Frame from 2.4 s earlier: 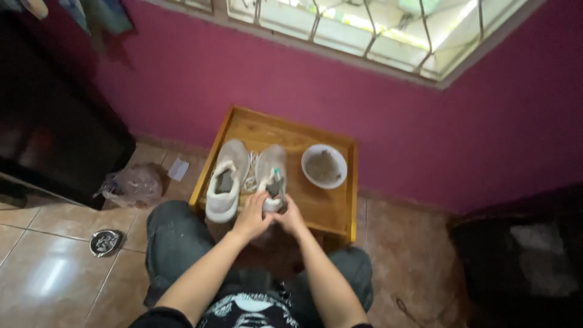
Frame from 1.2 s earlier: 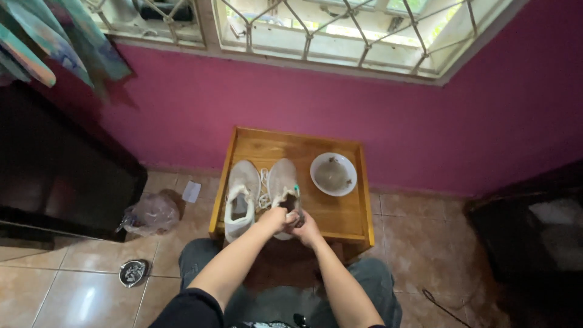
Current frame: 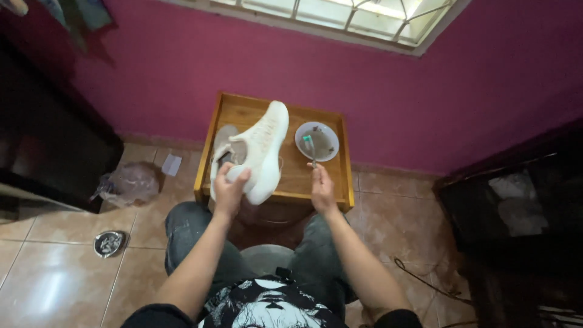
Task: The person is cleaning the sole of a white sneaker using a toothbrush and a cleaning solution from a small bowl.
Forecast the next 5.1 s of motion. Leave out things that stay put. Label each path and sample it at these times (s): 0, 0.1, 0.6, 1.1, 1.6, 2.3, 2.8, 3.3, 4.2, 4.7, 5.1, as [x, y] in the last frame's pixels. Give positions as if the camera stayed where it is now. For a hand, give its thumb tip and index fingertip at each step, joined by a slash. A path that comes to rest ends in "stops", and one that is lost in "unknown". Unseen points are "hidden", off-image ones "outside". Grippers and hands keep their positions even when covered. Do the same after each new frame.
white knit sneaker: [259, 153] [251, 157] [252, 177] [266, 201] [260, 192] [273, 187] [275, 195] [276, 204] [277, 202] [309, 222] [300, 217]
teal toothbrush: [312, 152] [304, 159] [279, 199] [328, 156] [303, 189] [312, 185] [297, 228] [334, 152] [321, 181] [379, 215] [371, 222]
left hand: [248, 170]/[239, 172] [234, 181]/[228, 184] [219, 213]/[212, 215] [216, 227]/[220, 233] [236, 226]/[234, 238] [236, 231]/[232, 239] [233, 231]/[236, 234] [216, 219]/[246, 202] [224, 208]/[240, 205] [250, 206]/[265, 194] [291, 263]/[259, 188]
right hand: [318, 169]/[309, 164] [315, 171]/[304, 170] [296, 191]/[302, 192] [352, 154]/[358, 170] [301, 216]/[307, 212] [305, 193]/[316, 190] [313, 231]/[310, 215] [349, 163]/[343, 167] [330, 193]/[326, 198] [368, 210]/[354, 201] [355, 214]/[352, 215]

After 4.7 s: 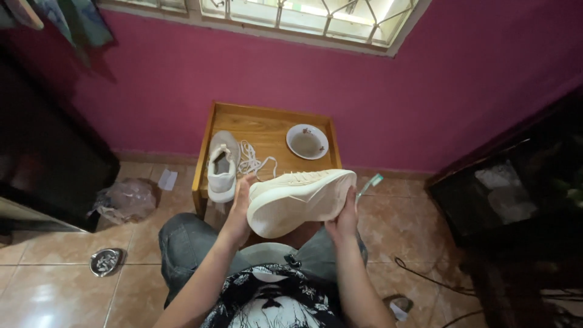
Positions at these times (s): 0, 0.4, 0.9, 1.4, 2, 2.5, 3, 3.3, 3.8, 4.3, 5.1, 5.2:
white knit sneaker: [299, 200] [290, 195] [278, 190] [283, 189] [285, 188] [284, 187] [286, 188] [283, 189] [281, 190] [276, 183] stops
teal toothbrush: [364, 190] [358, 200] [352, 177] [358, 176] [367, 175] [365, 175] [364, 176] [364, 177] [363, 177] [325, 178] [322, 177] [327, 175]
left hand: [242, 182]/[256, 176] [283, 231]/[249, 164] [266, 231]/[231, 167] [266, 229]/[230, 164] [265, 229]/[221, 168] [265, 227]/[221, 169] [269, 234]/[226, 168] [267, 229]/[222, 168] [266, 232]/[219, 171] [274, 226]/[225, 176] [275, 228]/[220, 175] [277, 227]/[220, 176]
right hand: [353, 185]/[340, 179] [343, 193]/[340, 195] [335, 191]/[343, 185] [342, 191]/[348, 183] [354, 190]/[355, 178] [351, 191]/[355, 176] [350, 191]/[354, 176] [347, 193]/[352, 177] [346, 193]/[351, 177] [333, 199]/[330, 194] [332, 203]/[331, 185] [332, 203]/[333, 184]

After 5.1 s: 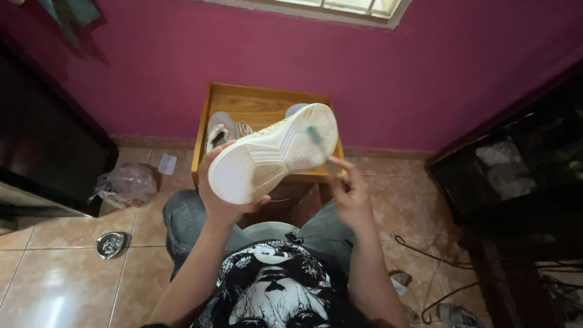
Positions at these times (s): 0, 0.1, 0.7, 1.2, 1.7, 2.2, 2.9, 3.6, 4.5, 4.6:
white knit sneaker: [272, 153] [276, 153] [265, 139] [227, 122] [204, 121] [253, 136] [249, 135] [265, 148] [268, 153] [269, 155]
teal toothbrush: [322, 150] [327, 148] [301, 160] [336, 141] [339, 141] [328, 144] [286, 166] [312, 157] [313, 156] [320, 150]
left hand: [275, 200]/[217, 147] [277, 199]/[218, 148] [269, 189]/[194, 159] [238, 175]/[149, 166] [220, 172]/[123, 170] [264, 192]/[173, 158] [259, 190]/[176, 158] [270, 207]/[201, 159] [268, 211]/[200, 153] [272, 211]/[203, 154]
right hand: [332, 177]/[331, 159] [333, 176]/[334, 158] [313, 187]/[310, 179] [340, 172]/[341, 154] [339, 174]/[346, 153] [332, 178]/[335, 156] [304, 192]/[297, 179] [331, 185]/[325, 167] [334, 184]/[327, 167] [336, 183]/[331, 164]

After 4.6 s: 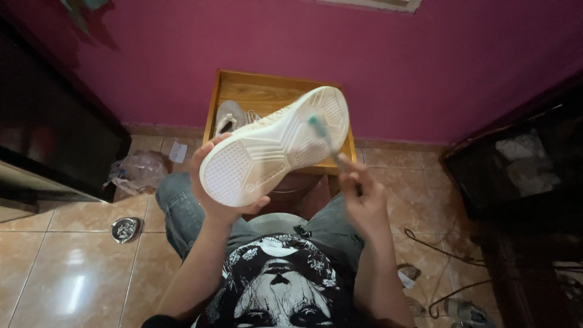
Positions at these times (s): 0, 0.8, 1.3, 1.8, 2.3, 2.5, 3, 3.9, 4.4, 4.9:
teal toothbrush: [328, 141] [295, 164] [292, 158] stops
left hand: [276, 204]/[207, 144] [272, 200]/[203, 143] [281, 200]/[213, 144] [286, 199]/[214, 146] stops
right hand: [344, 176]/[339, 157] [320, 196]/[311, 179] [304, 194]/[300, 172] stops

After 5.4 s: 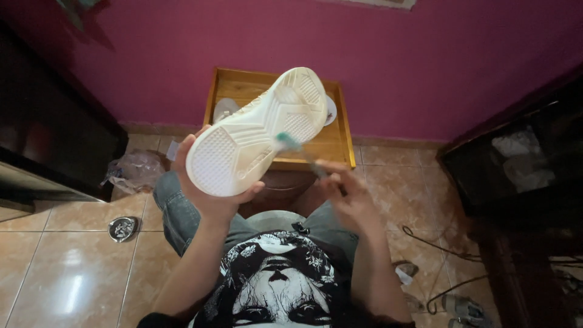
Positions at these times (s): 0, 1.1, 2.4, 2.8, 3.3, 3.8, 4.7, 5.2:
white knit sneaker: [258, 131] [257, 132] [255, 133] [254, 132] [267, 136] [268, 136] [272, 155] [279, 105]
teal toothbrush: [305, 156] [307, 145] [308, 146] [290, 163] [262, 185] [265, 182] [309, 140] [304, 89]
left hand: [270, 190]/[188, 138] [270, 187]/[188, 137] [267, 188]/[183, 137] [265, 192]/[179, 139] [269, 189]/[187, 137] [269, 191]/[187, 139] [273, 197]/[234, 126] [339, 258]/[350, 246]
right hand: [323, 182]/[315, 163] [325, 175]/[318, 156] [324, 178]/[317, 158] [312, 192]/[303, 175] [289, 213]/[277, 194] [290, 211]/[279, 191] [300, 185]/[322, 139] [307, 142]/[319, 97]

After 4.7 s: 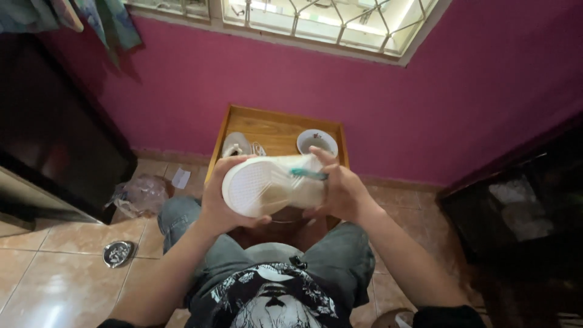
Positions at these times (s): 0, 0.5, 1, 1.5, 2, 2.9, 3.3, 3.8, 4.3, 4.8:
white knit sneaker: [276, 185] [285, 141] [276, 148] [271, 150] [280, 153] [267, 176] [266, 166] [283, 175] [276, 174] [276, 169]
teal toothbrush: [311, 174] [308, 129] [294, 134] [289, 136] [300, 139] [290, 160] [317, 144] [340, 160] stops
left hand: [274, 224]/[245, 157] [334, 288]/[345, 277] outside/[392, 310] [365, 280]/[366, 287] [310, 235]/[308, 234] [262, 208]/[226, 145] [261, 197]/[221, 152] [277, 201]/[239, 148] [273, 202]/[229, 148] [272, 202]/[224, 151]
right hand: [300, 216]/[323, 174] [309, 176]/[322, 137] [305, 181]/[311, 139] [297, 182]/[302, 136] [302, 189]/[312, 153] [295, 208]/[305, 168] [315, 172]/[322, 172] [341, 183]/[335, 181] [338, 185]/[334, 179] [340, 186]/[342, 174]

